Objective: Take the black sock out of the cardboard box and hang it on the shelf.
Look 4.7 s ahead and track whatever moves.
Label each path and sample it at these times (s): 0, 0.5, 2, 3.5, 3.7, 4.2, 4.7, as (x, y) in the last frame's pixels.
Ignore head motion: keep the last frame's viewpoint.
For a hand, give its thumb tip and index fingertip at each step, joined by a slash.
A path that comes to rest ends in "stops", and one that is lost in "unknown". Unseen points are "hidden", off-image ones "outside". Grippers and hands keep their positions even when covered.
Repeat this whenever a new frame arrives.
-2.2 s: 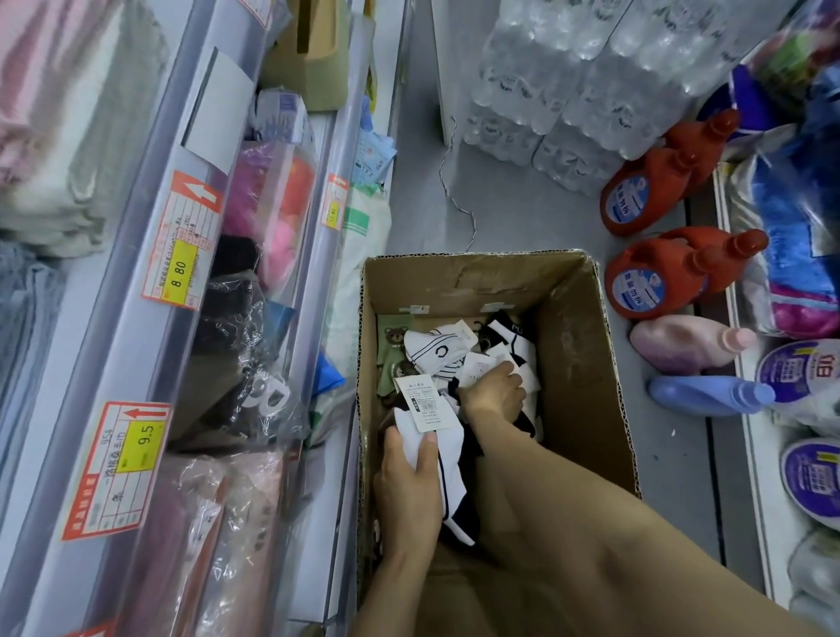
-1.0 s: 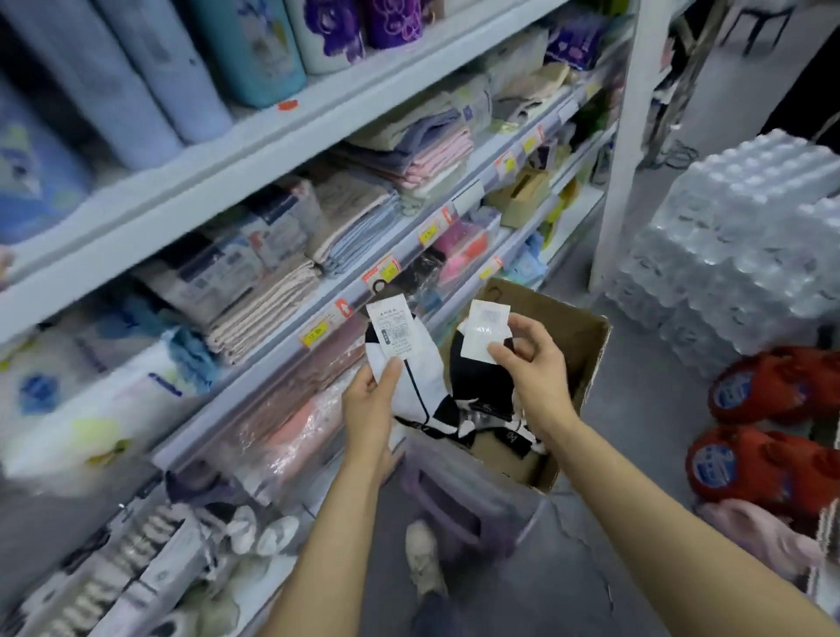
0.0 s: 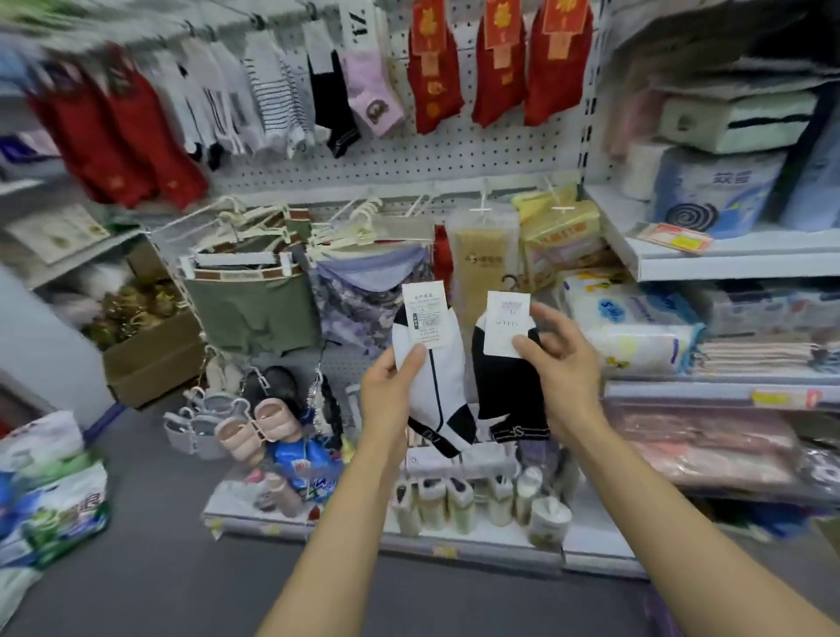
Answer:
black socks with white tag: (508, 372) (432, 289) (316, 82) (320, 101) stops
white socks with black line: (434, 372) (364, 304) (289, 197) (214, 153) (207, 129) (203, 116) (211, 121)
left hand: (421, 348)/(423, 338) (345, 270)/(350, 264) (248, 152)/(249, 145) (113, 100)/(110, 87) (103, 67)/(93, 48) (89, 30)/(87, 20) (94, 43)/(90, 29)
right hand: (514, 341)/(526, 307) (431, 254)/(440, 220) (310, 40)/(312, 9) (155, 102)/(159, 81) (158, 86)/(154, 59) (170, 77)/(163, 47) (180, 85)/(190, 62)

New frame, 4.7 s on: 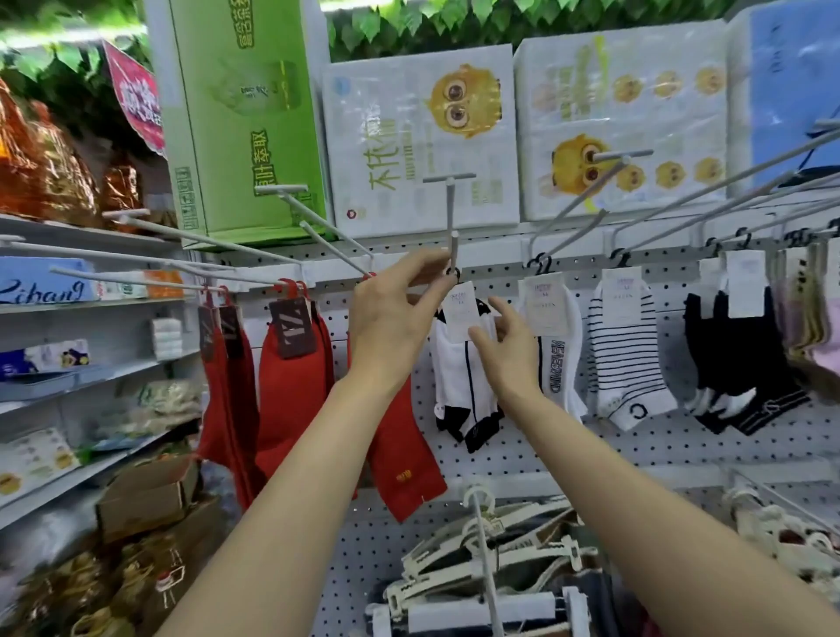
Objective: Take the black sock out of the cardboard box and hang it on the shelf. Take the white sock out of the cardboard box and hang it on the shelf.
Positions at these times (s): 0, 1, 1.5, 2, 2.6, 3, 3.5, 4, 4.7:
left hand: (450, 275)/(448, 257) outside outside unknown
right hand: (474, 326)/(489, 296) outside unknown

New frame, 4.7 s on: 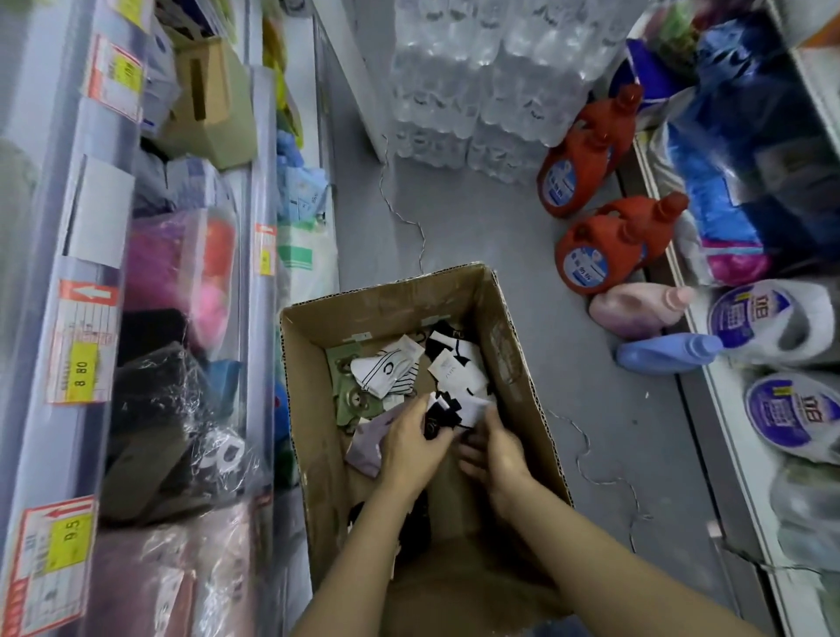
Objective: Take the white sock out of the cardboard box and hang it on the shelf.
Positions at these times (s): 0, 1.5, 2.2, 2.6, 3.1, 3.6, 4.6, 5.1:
white socks with black line: (457, 407) (478, 473) (467, 491) (482, 490) (484, 487) (463, 433) outside outside
white socks with black line: (454, 365) (462, 376) (443, 336) (430, 431) (445, 408) (389, 405) outside hidden
left hand: (447, 427)/(440, 401) (463, 355)/(451, 360) (436, 337)/(426, 327) (403, 471)/(413, 458) (456, 415)/(432, 403) (385, 383)/(375, 379) outside unknown
right hand: (482, 403)/(462, 421) (471, 452)/(470, 442) (462, 474)/(465, 461) (482, 470)/(486, 458) (483, 471)/(486, 453) (463, 424)/(461, 405) outside outside

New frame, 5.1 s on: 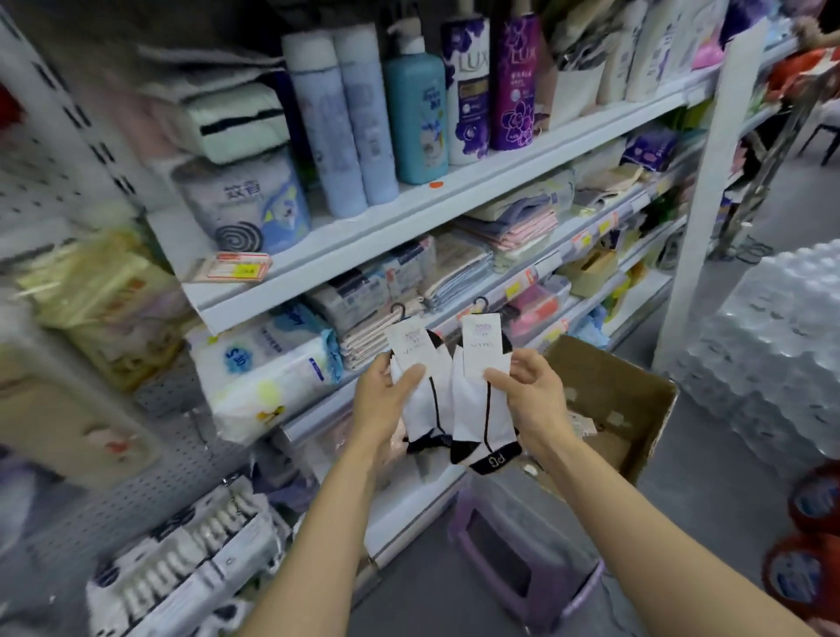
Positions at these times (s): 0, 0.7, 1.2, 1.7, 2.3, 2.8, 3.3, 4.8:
white socks with black line: (483, 398) (234, 577) outside hidden hidden hidden hidden hidden
white socks with black line: (425, 389) (147, 624) outside hidden hidden hidden outside outside
left hand: (422, 367)/(414, 351) outside outside unknown
right hand: (484, 371)/(497, 359) (211, 549)/(216, 515) outside unknown

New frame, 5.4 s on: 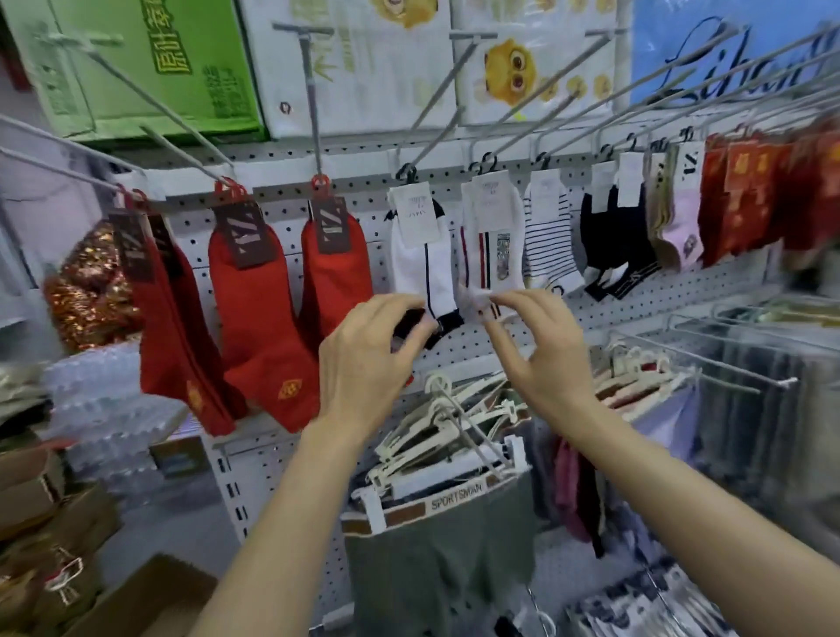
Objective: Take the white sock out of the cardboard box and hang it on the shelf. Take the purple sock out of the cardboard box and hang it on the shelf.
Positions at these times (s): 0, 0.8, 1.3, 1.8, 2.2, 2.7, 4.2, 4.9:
left hand: (429, 319)/(422, 301) outside outside outside outside outside outside outside
right hand: (492, 319)/(495, 297) outside outside outside outside outside outside outside

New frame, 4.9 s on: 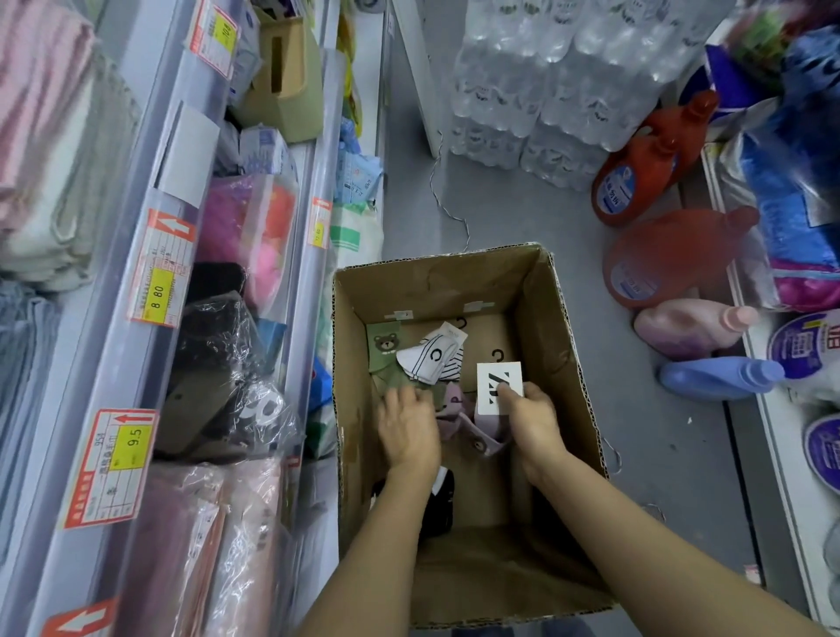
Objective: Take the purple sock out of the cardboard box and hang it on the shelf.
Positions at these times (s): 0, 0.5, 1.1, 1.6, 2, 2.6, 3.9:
purple bear socks: (493, 414) (500, 416) (492, 389) (489, 361) outside hidden hidden
purple bear socks: (440, 418) (445, 458) (434, 404) (388, 401) outside hidden hidden
left hand: (418, 420)/(421, 397) (454, 463)/(425, 429) (421, 380)/(427, 374) (379, 373)/(354, 346) outside unknown
right hand: (502, 387)/(497, 385) (509, 402)/(507, 393) (500, 374)/(500, 369) (495, 336)/(495, 317) outside/(434, 622) unknown

